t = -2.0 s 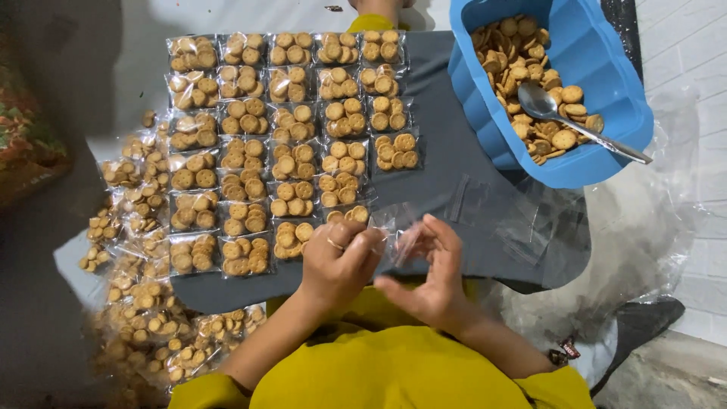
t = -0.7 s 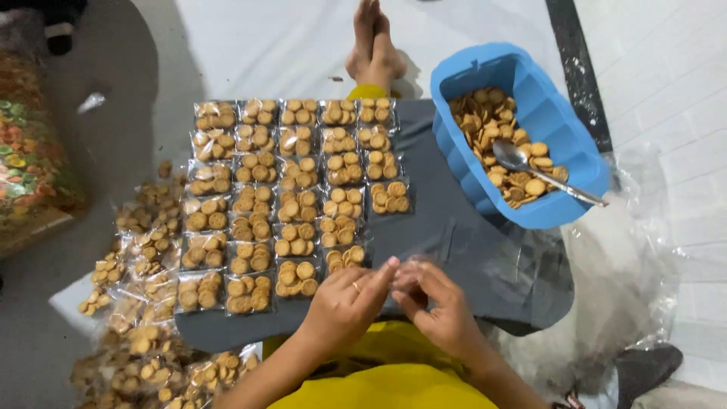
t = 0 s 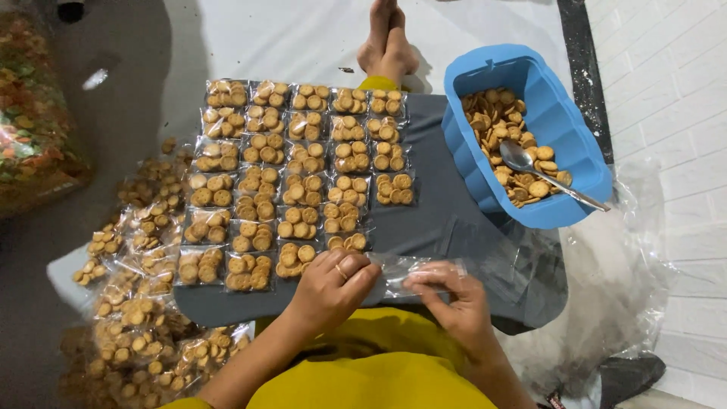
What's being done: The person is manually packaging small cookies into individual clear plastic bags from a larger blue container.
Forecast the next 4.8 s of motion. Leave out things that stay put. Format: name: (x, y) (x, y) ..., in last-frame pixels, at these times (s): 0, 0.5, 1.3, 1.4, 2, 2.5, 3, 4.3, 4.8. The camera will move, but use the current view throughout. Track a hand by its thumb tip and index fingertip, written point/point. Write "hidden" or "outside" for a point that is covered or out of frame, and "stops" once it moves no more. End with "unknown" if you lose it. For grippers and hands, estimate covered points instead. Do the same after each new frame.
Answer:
small clear plastic bag: (400, 276) (407, 279) (407, 286) (412, 288) (415, 246) (412, 247) (412, 248) (405, 244) (405, 245)
left hand: (372, 274)/(378, 265) (389, 307)/(399, 238) (394, 306)/(402, 248) (406, 318)/(406, 254) (388, 246)/(417, 240) (384, 243)/(412, 240) (385, 242)/(411, 240) (375, 239)/(408, 237) (375, 239)/(407, 237)
right hand: (414, 293)/(414, 285) (401, 310)/(389, 296) (415, 309)/(402, 291) (418, 308)/(405, 287) (548, 186)/(554, 169) (570, 180)/(568, 172) (562, 181)/(559, 178) (565, 185)/(570, 181) (562, 195)/(565, 184)

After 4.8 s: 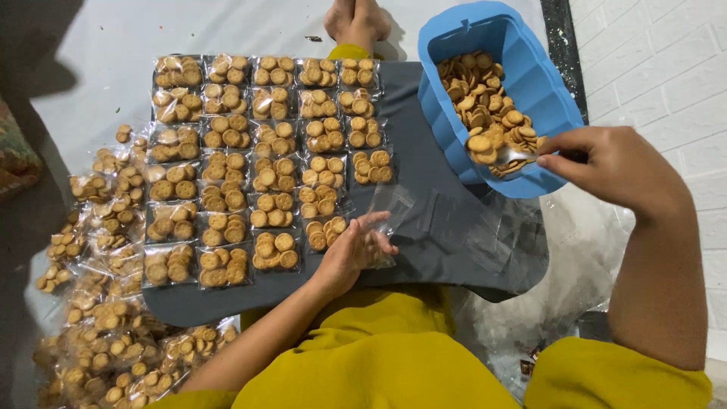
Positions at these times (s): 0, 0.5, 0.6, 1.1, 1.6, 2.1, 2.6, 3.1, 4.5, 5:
small clear plastic bag: (385, 225) (380, 229) (376, 231) (388, 227) (363, 195) (362, 185) (380, 208) (399, 209) (400, 219) (399, 219)
metal spoon: (523, 156) (424, 201) (425, 189) (408, 185) (439, 161) (536, 104) (564, 123) (521, 138) (510, 146) (530, 145)
spoonful of small round cookies: (486, 144) (383, 217) (369, 247) (380, 237) (354, 210) (349, 210) (369, 225) (377, 231) stops
left hand: (353, 221)/(387, 216) (349, 218)/(383, 213) (348, 218)/(385, 214) (360, 234)/(387, 207) (361, 227)/(362, 206) (345, 215)/(356, 198) (371, 235)/(381, 217) stops
right hand: (545, 165)/(547, 153) (450, 201)/(450, 197) (449, 192)/(453, 187) (425, 201)/(424, 202) (454, 186)/(446, 167) (546, 158)/(560, 115) (637, 142)/(585, 122) (521, 135)/(511, 138) (567, 137)/(515, 147) (605, 134)/(544, 149)

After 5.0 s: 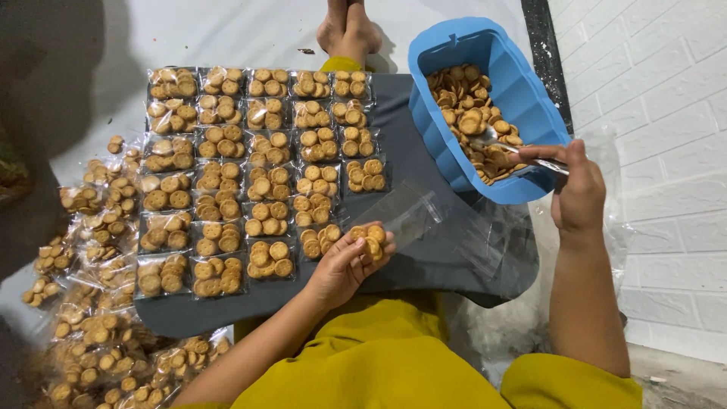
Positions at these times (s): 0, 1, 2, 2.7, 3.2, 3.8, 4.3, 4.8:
metal spoon: (513, 149) (456, 223) (499, 152) (487, 138) (507, 135) (502, 144) (493, 136) (494, 139)
left hand: (361, 239)/(377, 225) (363, 239)/(376, 231) (367, 249)/(374, 230) stops
right hand: (582, 138)/(527, 154) (490, 260)/(462, 247) (504, 168)/(497, 166) (522, 135)/(485, 145) (562, 143)/(518, 147) (508, 145)/(498, 152) (486, 128)/(488, 141) (521, 120)/(490, 139)

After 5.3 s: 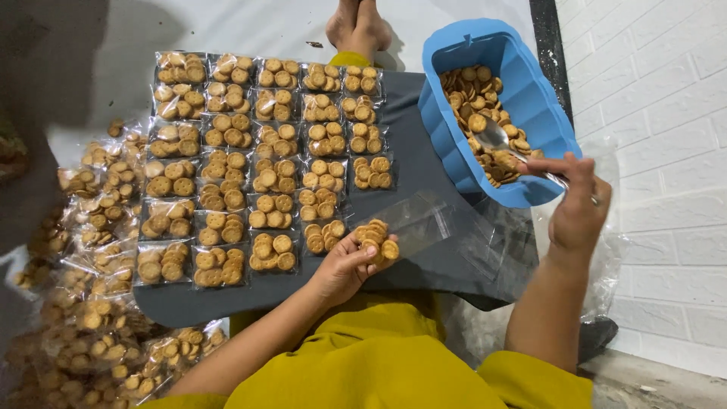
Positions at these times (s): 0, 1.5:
small clear plastic bag: (401, 231) (385, 223)
metal spoon: (520, 158) (467, 150)
spoonful of small round cookies: (373, 240) (349, 229)
left hand: (372, 250)/(382, 232) (358, 241)/(361, 213)
right hand: (589, 155)/(534, 167) (453, 257)/(470, 211)

